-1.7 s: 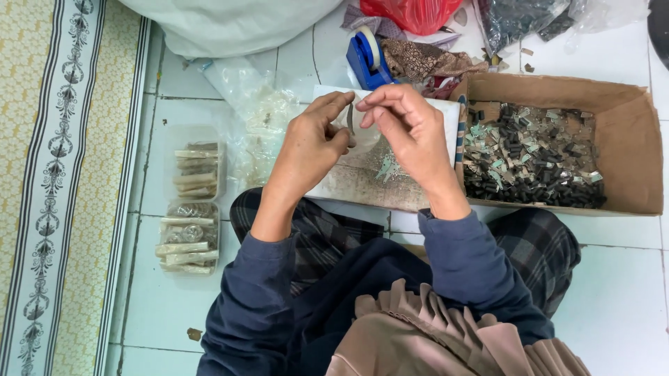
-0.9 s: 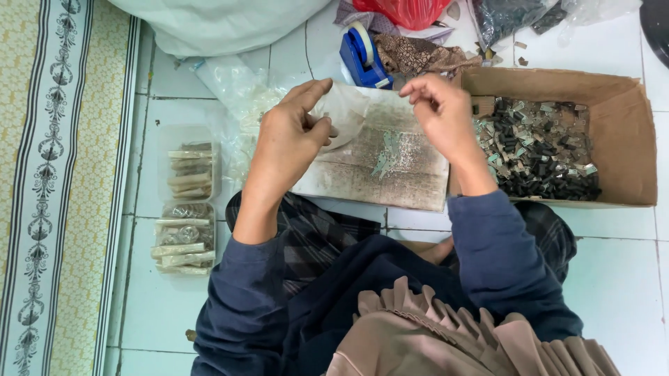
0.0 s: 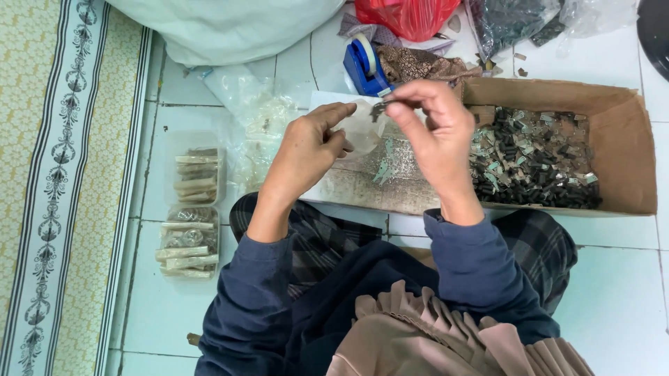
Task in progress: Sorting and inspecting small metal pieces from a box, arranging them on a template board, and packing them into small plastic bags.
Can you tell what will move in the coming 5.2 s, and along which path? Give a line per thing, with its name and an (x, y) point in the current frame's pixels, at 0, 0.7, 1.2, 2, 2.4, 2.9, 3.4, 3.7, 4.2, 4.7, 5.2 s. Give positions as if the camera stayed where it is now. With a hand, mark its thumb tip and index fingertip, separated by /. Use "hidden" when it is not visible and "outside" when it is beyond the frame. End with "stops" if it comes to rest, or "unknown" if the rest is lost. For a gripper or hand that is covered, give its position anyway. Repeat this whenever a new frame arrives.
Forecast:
small clear plastic bag: (361, 131) (345, 124) (353, 132) (346, 134) (348, 133) (362, 133) (364, 134) (371, 118) (365, 140) (356, 128) (357, 119)
left hand: (336, 135)/(350, 106) (322, 123)/(331, 88) (327, 140)/(336, 106) (322, 140)/(327, 104) (326, 134)/(332, 96) (345, 132)/(353, 95) (346, 133)/(353, 97) (349, 124)/(360, 80) (347, 141)/(356, 105) (336, 125)/(347, 90) (313, 104)/(311, 82)
right hand: (393, 101)/(396, 94) (392, 144)/(397, 141) (394, 144)/(398, 142) (373, 104)/(376, 89) (388, 176)/(385, 167) (417, 159)/(413, 157) (410, 99)/(402, 91) (392, 178)/(387, 171) (432, 138)/(422, 131) (376, 148)/(383, 87) (360, 119)/(375, 113)

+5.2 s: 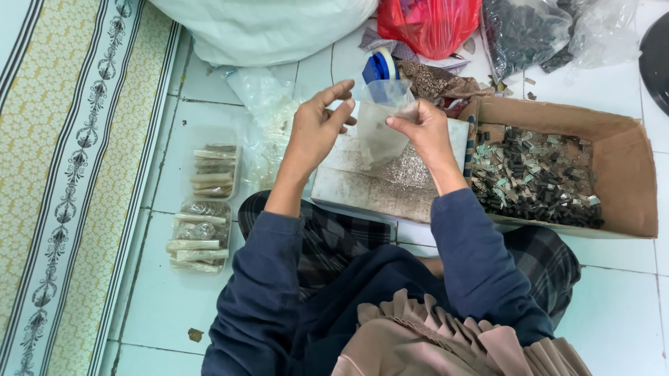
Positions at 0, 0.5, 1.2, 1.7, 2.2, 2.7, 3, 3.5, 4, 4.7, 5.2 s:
small clear plastic bag: (383, 123) (373, 155) (376, 180) (379, 176) (377, 169) (375, 166) (375, 168) (376, 166) (376, 164) stops
left hand: (350, 103)/(348, 84) (340, 168)/(338, 144) (367, 215)/(375, 200) (362, 190)/(363, 191) (385, 206)/(379, 175) (374, 204)/(379, 182) (370, 202)/(374, 186) (363, 176)/(363, 168) (358, 176)/(363, 171) (359, 175)/(354, 177) (359, 174)/(363, 169)
right hand: (386, 123)/(400, 119) (385, 175)/(392, 165) (392, 224)/(393, 215) (401, 178)/(400, 184) (390, 176)/(397, 176) (385, 180)/(385, 174) (382, 202)/(385, 185) (389, 173)/(394, 168) (383, 181)/(389, 169) (389, 174)/(395, 172) (386, 176)/(388, 172)

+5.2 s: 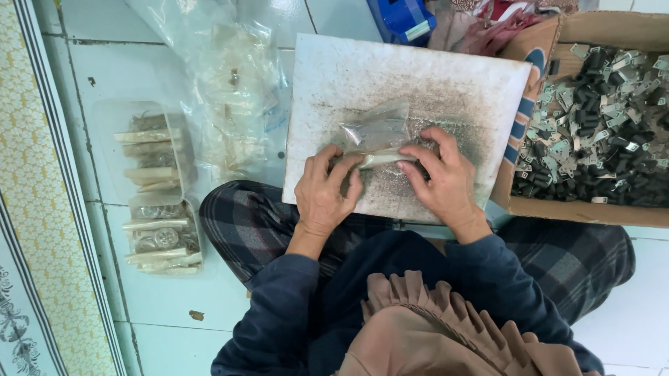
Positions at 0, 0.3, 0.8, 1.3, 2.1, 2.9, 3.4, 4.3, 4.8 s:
left hand: (356, 164)/(361, 156) (361, 161)/(353, 159) (354, 156)/(372, 155) (354, 151)/(371, 146) (348, 150)/(370, 143) (348, 148)/(372, 141) (349, 150)/(373, 140) (346, 153)/(362, 147) (348, 150)/(361, 146)
right hand: (400, 159)/(404, 150) (399, 147)/(411, 149) (398, 147)/(414, 138) (420, 17)/(426, 13) (418, 37)/(438, 24) (420, 34)/(436, 29) (440, 16)/(444, 20) (392, 144)/(389, 132) (386, 138)/(392, 109)

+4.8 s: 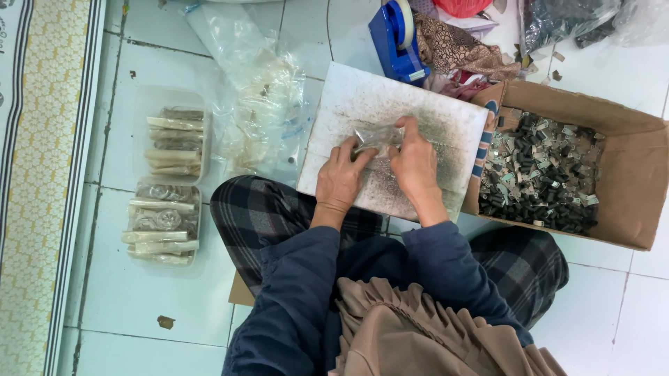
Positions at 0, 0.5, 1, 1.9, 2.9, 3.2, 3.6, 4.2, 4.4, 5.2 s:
small clear plastic bag: (376, 142) (386, 138) (335, 153) (156, 127) hidden hidden hidden hidden hidden hidden
brown patterned cloth: (458, 51) (458, 51) (458, 51) (458, 51) (445, 52) (429, 146) (400, 199) (400, 176) (412, 143) (446, 33)
left hand: (363, 154)/(374, 151) (368, 153)/(370, 142) (326, 164)/(308, 142) (184, 128)/(168, 102) (444, 128)/(444, 117) (455, 97)/(475, 94) (426, 161)/(438, 141) (486, 121)/(505, 104) (529, 79)/(540, 56) (497, 177)/(497, 181)
right hand: (392, 149)/(398, 127) (396, 148)/(410, 128) (352, 157)/(369, 133) (268, 140)/(261, 125) (476, 43)/(474, 50) (515, 101)/(499, 73) (438, 178)/(443, 174) (464, 176)/(439, 163) (501, 184)/(474, 154) (510, 189)/(506, 190)

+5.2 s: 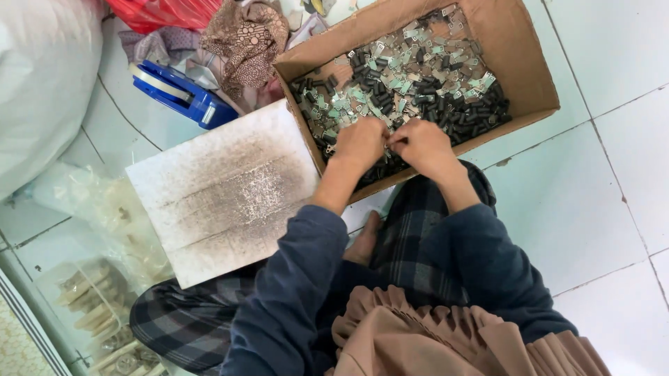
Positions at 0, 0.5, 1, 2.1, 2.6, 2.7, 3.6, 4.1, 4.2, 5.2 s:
bunch of small metal plates: hidden hidden (338, 139) (231, 200) stops
bunch of small metal plates: hidden hidden hidden hidden hidden hidden (353, 146) (246, 193) (242, 190) (239, 196)
left hand: (380, 138)/(385, 141) (367, 140)/(370, 134) (328, 136)/(327, 129) (320, 165)/(322, 151) (380, 145)/(379, 135) (380, 143)/(377, 133) (345, 144)/(345, 141) (231, 216)/(228, 200) (236, 213)/(233, 200) (362, 156)/(365, 137)
right hand: (392, 147)/(391, 148) (390, 147)/(390, 144) (348, 142)/(343, 137) (332, 123)/(322, 118) (400, 141)/(391, 132) (392, 145)/(391, 138) (360, 150)/(358, 146) (249, 204)/(239, 186) (247, 202)/(239, 183) (382, 148)/(379, 137)

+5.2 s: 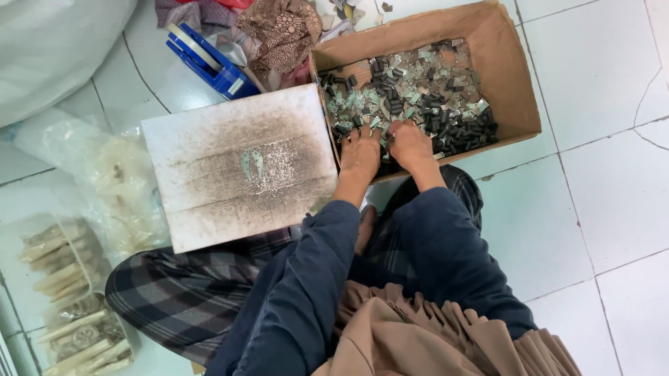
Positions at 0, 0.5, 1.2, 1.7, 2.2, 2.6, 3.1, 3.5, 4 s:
left hand: (372, 149)/(377, 132) (379, 135)/(381, 134) (261, 184)/(260, 170) (288, 164)/(296, 154) (355, 121)/(352, 112) (368, 144)/(358, 115) (369, 139)/(365, 123) (374, 117)/(374, 109) (375, 146)/(390, 126)
right hand: (394, 142)/(392, 133) (395, 140)/(393, 130) (282, 157)/(277, 148) (303, 143)/(296, 133) (415, 126)/(413, 122) (406, 120)/(401, 114) (387, 123)/(384, 121) (399, 119)/(395, 121) (401, 122)/(397, 118)

